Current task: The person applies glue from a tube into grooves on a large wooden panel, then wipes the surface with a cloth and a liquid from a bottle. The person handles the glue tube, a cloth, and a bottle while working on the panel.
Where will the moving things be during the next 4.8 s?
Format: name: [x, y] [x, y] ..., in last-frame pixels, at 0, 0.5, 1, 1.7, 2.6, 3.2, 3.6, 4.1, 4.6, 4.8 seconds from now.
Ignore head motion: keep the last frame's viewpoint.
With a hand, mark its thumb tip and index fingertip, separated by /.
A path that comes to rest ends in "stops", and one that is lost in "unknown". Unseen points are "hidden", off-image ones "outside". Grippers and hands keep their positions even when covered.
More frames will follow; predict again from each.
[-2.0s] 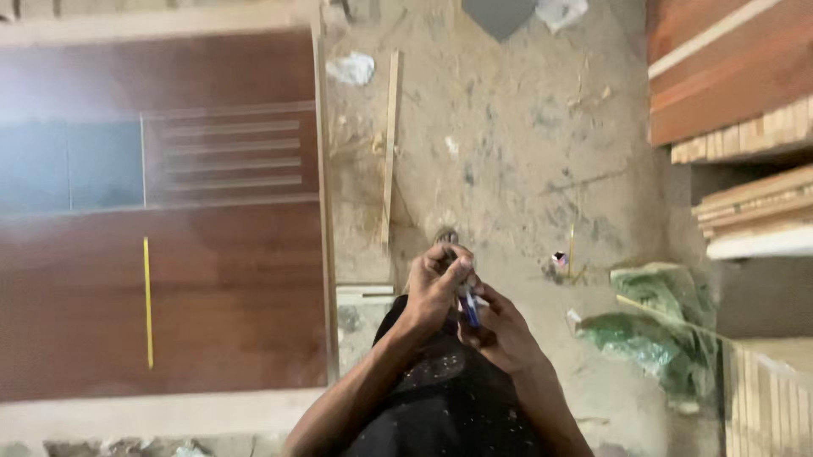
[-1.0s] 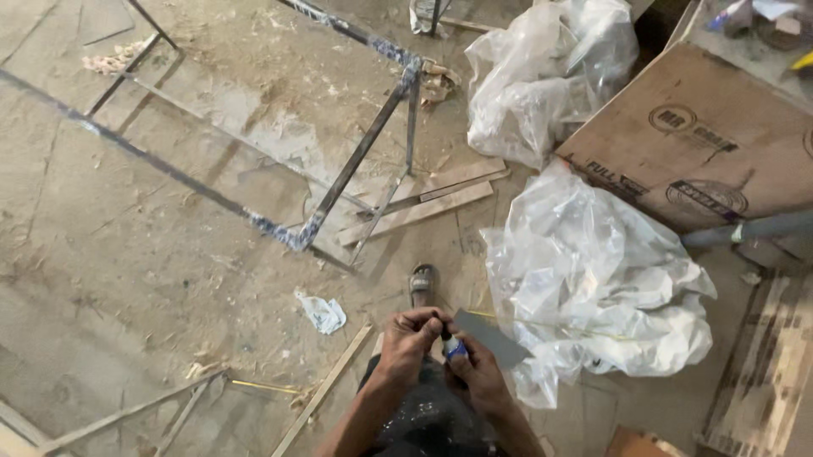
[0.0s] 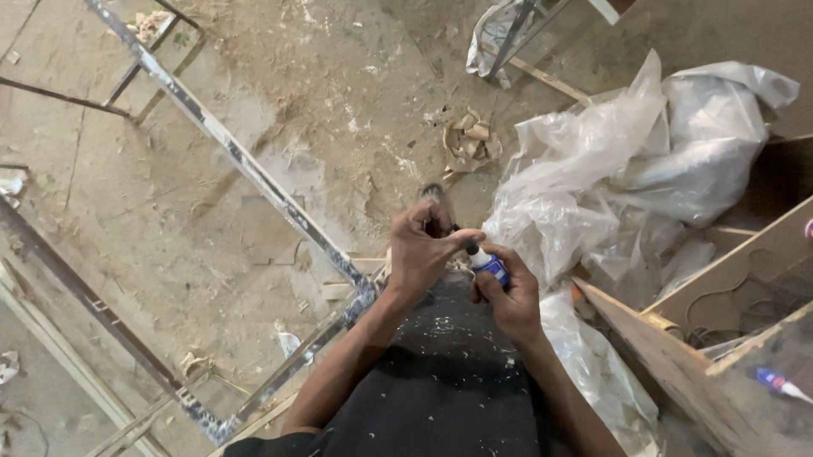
blue and white glue bottle: [489, 268] [523, 82] outside outside outside outside outside outside stops
black pointed glue cap: [465, 241] outside hidden hidden hidden hidden hidden hidden hidden hidden
left hand: [470, 231]/[443, 233] [395, 21]/[401, 31] outside outside outside outside outside outside outside outside
right hand: [482, 273]/[482, 251] [520, 83]/[517, 73] outside outside outside outside outside outside outside outside

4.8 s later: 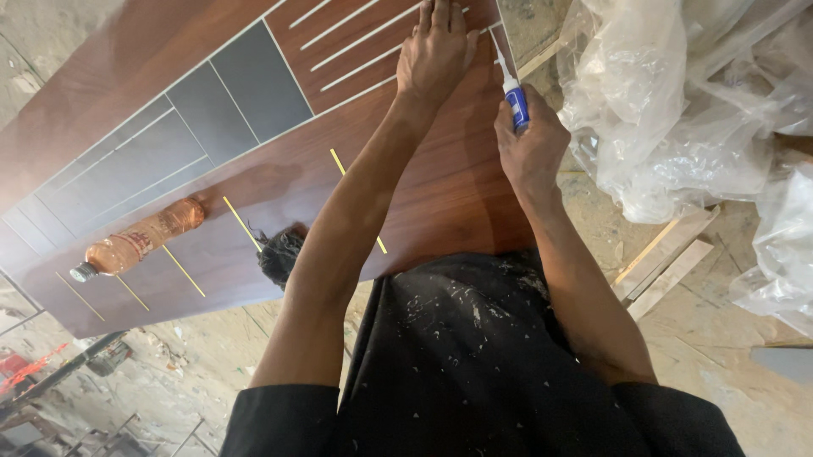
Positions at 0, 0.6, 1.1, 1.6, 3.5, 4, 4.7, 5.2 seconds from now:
blue and white glue bottle: [516, 104] [510, 99] [517, 104] [515, 106] [520, 107] [543, 94] [475, 136] [383, 143]
thin white nozzle extension: [495, 44] [493, 41] [494, 39] [490, 38] [494, 41] [504, 37] [454, 95] hidden
right hand: [497, 84]/[515, 64] [496, 91]/[519, 71] [498, 79]/[514, 63] [496, 75]/[500, 78] [502, 78]/[500, 91] [531, 73]/[527, 91] [457, 138]/[451, 133] outside

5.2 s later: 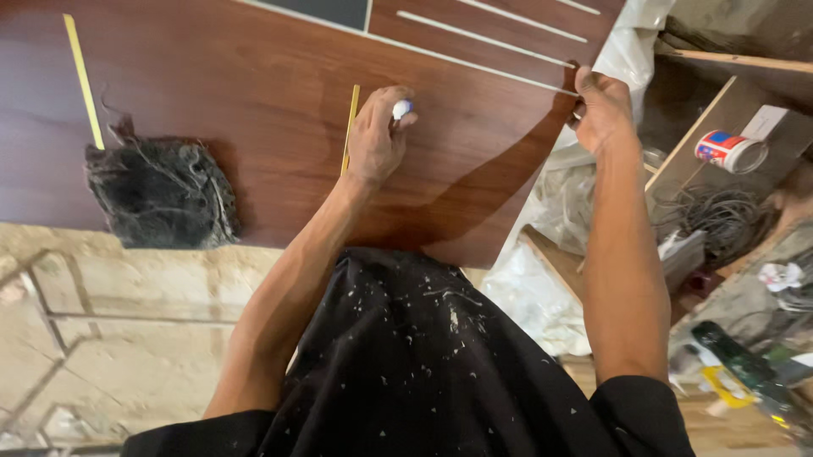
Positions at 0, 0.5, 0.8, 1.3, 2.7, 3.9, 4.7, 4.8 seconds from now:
blue and white glue bottle: [403, 109] [409, 116] [409, 117] [407, 121] [410, 106] [410, 118] [399, 100] [396, 92]
thin white nozzle extension: hidden hidden hidden hidden [420, 94] [423, 130] hidden hidden
left hand: [418, 107]/[409, 89] [419, 114]/[410, 99] [421, 116]/[408, 99] [423, 121]/[409, 101] [421, 105]/[408, 91] [408, 121]/[407, 95] [412, 92]/[405, 73] [414, 80]/[405, 64]
right hand: [578, 43]/[560, 45] [573, 55]/[560, 64] [566, 55]/[565, 70] [568, 57]/[577, 87] [576, 52]/[555, 61] [606, 45]/[574, 63] [596, 22]/[592, 26] [624, 31]/[628, 32]

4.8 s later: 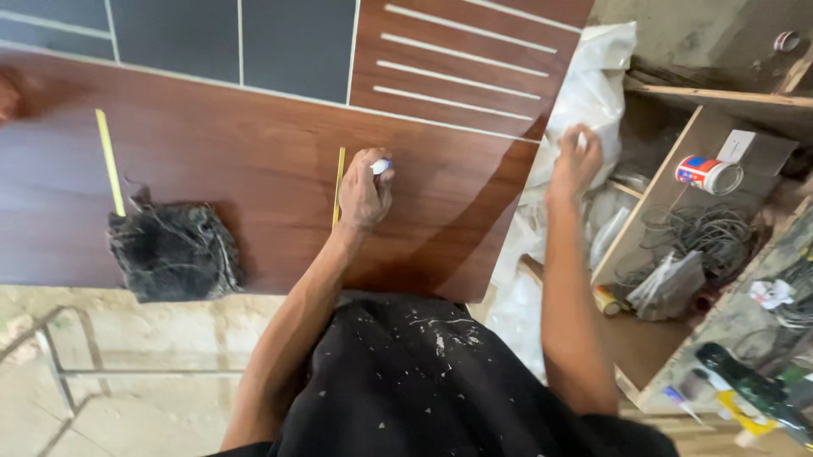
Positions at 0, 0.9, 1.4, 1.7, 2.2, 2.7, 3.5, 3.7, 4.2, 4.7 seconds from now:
blue and white glue bottle: [382, 166] [596, 239] [657, 213] [682, 159] [624, 19] outside [541, 21] [541, 83] [545, 118] [541, 122]
thin white nozzle extension: hidden hidden [672, 177] [663, 118] outside outside [510, 89] [506, 143] [511, 168] [508, 169]
left hand: [397, 155]/[389, 144] [467, 98]/[434, 30] [479, 111]/[426, 40] [492, 109]/[432, 40] [502, 274]/[496, 272] [493, 220]/[481, 216] [477, 204]/[468, 208] [476, 204]/[467, 206] [481, 200]/[467, 197] [484, 196]/[473, 192]
right hand: [575, 102]/[581, 101] [583, 238]/[583, 222] [642, 213]/[643, 201] [672, 165]/[667, 145] [614, 38]/[608, 24] [606, 8]/outside [559, 30]/[531, 29] [551, 89]/[524, 90] [546, 133]/[530, 127] [544, 133]/[528, 124]

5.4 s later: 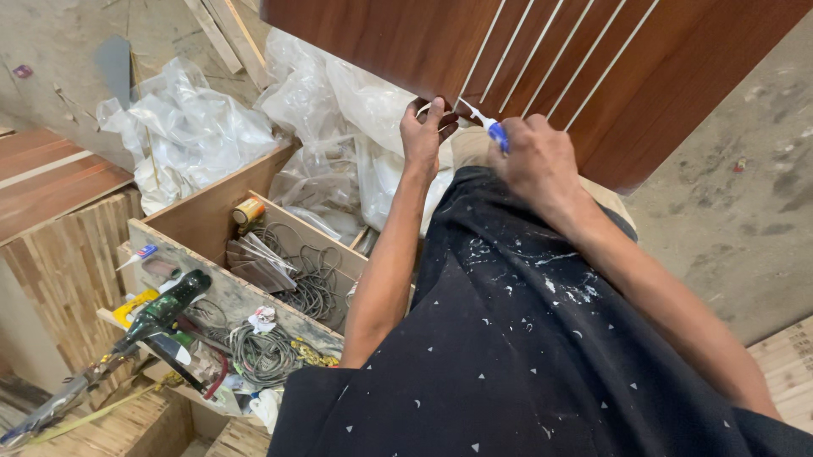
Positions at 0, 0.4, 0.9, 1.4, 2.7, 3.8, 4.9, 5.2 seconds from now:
blue and white glue bottle: [498, 135] [523, 131] [525, 128] [527, 127] [527, 122] [529, 123] [530, 116] [549, 108]
thin white nozzle extension: [467, 105] [472, 105] [476, 103] [476, 103] [474, 98] [474, 99] [474, 96] [482, 84]
left hand: [442, 86]/[438, 83] [440, 88]/[438, 86] [440, 83]/[438, 83] [441, 83]/[443, 86] [444, 77]/[450, 88] [445, 77]/[451, 86] [445, 66]/[454, 76] [444, 60]/[453, 72]
right hand: [493, 142]/[508, 130] [515, 133]/[522, 125] [515, 125]/[526, 123] [516, 127]/[527, 122] [511, 122]/[535, 129] [513, 123]/[535, 123] [519, 120]/[533, 112] [534, 109]/[542, 101]

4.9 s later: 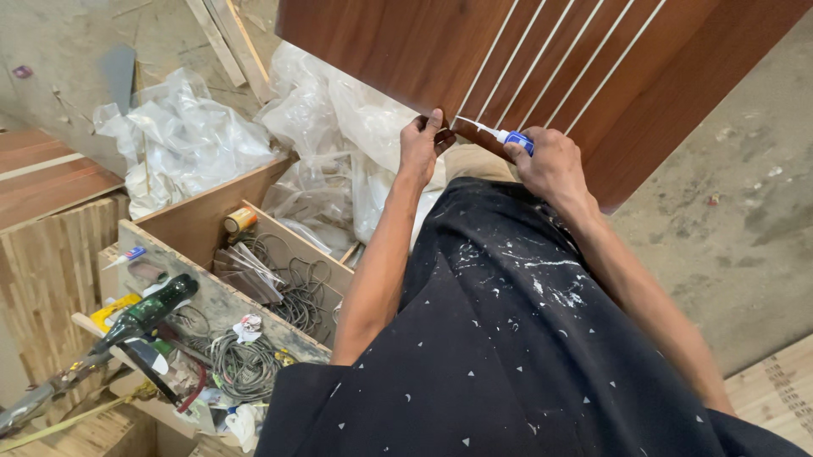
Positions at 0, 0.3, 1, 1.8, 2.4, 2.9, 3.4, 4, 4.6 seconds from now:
blue and white glue bottle: [517, 142] [533, 136] [646, 147] [638, 103] [656, 108] stops
thin white nozzle extension: [467, 121] [475, 111] [665, 90] [666, 113] [692, 122] stops
left hand: [442, 94]/[450, 104] [441, 89]/[449, 100] [439, 95]/[441, 94] [444, 101]/[444, 101] [473, 103]/[470, 104] [490, 118]/[488, 122] [482, 124]/[474, 122] [480, 118]/[476, 120] [459, 100]/[456, 105]
right hand: [507, 147]/[520, 140] [521, 137]/[528, 131] [654, 145]/[635, 139] [628, 117]/[650, 94] [463, 107]/[469, 53] [460, 123]/[435, 33] [453, 119]/[422, 77] [442, 115]/[425, 70] [683, 144]/[731, 128]

